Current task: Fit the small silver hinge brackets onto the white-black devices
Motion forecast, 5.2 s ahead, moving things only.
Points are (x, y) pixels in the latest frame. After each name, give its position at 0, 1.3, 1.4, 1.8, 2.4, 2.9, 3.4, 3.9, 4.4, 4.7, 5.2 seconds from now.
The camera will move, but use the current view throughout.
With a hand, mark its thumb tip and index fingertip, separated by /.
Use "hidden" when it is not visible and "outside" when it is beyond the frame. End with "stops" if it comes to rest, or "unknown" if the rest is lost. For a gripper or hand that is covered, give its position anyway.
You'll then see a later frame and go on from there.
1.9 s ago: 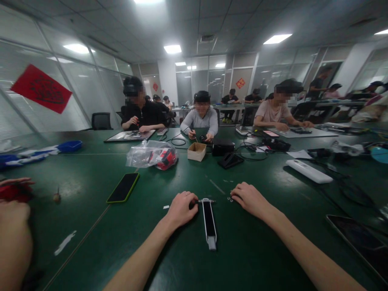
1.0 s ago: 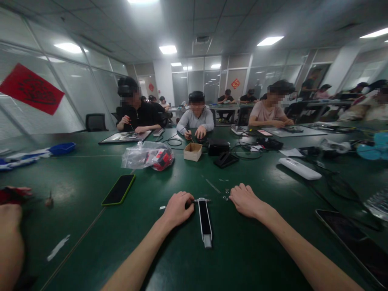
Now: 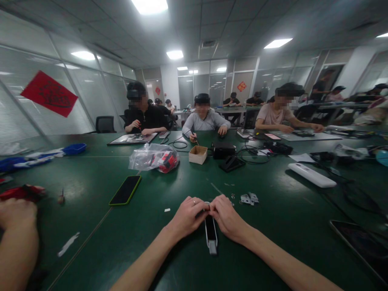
left hand: (207, 211)/(210, 212) (197, 207)/(197, 208) (197, 206)/(197, 208) (198, 206)/(198, 206) (199, 205)/(201, 202) (197, 206)/(201, 204) (198, 205)/(202, 205) (199, 205)/(202, 204) (199, 205)/(202, 205) (199, 205)/(202, 205) (203, 206)/(206, 203)
right hand: (211, 210)/(212, 214) (217, 205)/(214, 206) (217, 204)/(214, 206) (217, 204)/(214, 205) (234, 191)/(231, 190) (234, 196)/(232, 197) (233, 199)/(233, 200) (234, 200)/(235, 203) (220, 203)/(219, 206) (213, 207)/(212, 209) (213, 207)/(209, 209)

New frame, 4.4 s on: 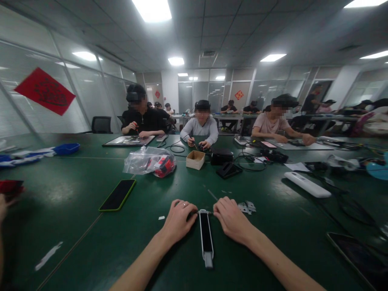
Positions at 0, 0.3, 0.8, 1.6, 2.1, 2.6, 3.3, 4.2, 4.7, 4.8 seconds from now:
right hand: (218, 212)/(217, 215) (211, 216)/(209, 218) (211, 216)/(206, 219) (209, 215)/(210, 212) (215, 214)/(212, 211) (215, 215)/(211, 214) stops

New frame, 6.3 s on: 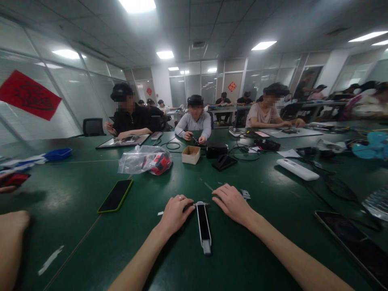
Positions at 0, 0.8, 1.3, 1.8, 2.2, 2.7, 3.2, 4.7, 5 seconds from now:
small silver hinge bracket: (236, 195) (233, 193) (201, 202) (187, 202) (188, 205) stops
left hand: (193, 206)/(195, 204) (192, 203)/(193, 200) (202, 208)/(202, 208) (186, 199)/(188, 195) (186, 201)/(188, 200) (188, 203)/(190, 202) (190, 208)/(190, 206) (191, 207)/(192, 209) (192, 207)/(193, 209)
right hand: (216, 198)/(213, 195) (235, 190)/(235, 192) (206, 203)/(205, 206) (211, 204)/(209, 203) (210, 205)/(208, 206) (210, 205)/(208, 206) (210, 205)/(208, 207) (231, 189)/(228, 187) (244, 189)/(241, 188)

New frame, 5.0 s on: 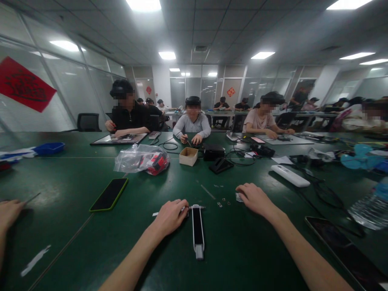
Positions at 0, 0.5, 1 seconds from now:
right hand: (239, 193)/(236, 191) (234, 197)/(236, 195) (228, 196)/(229, 191)

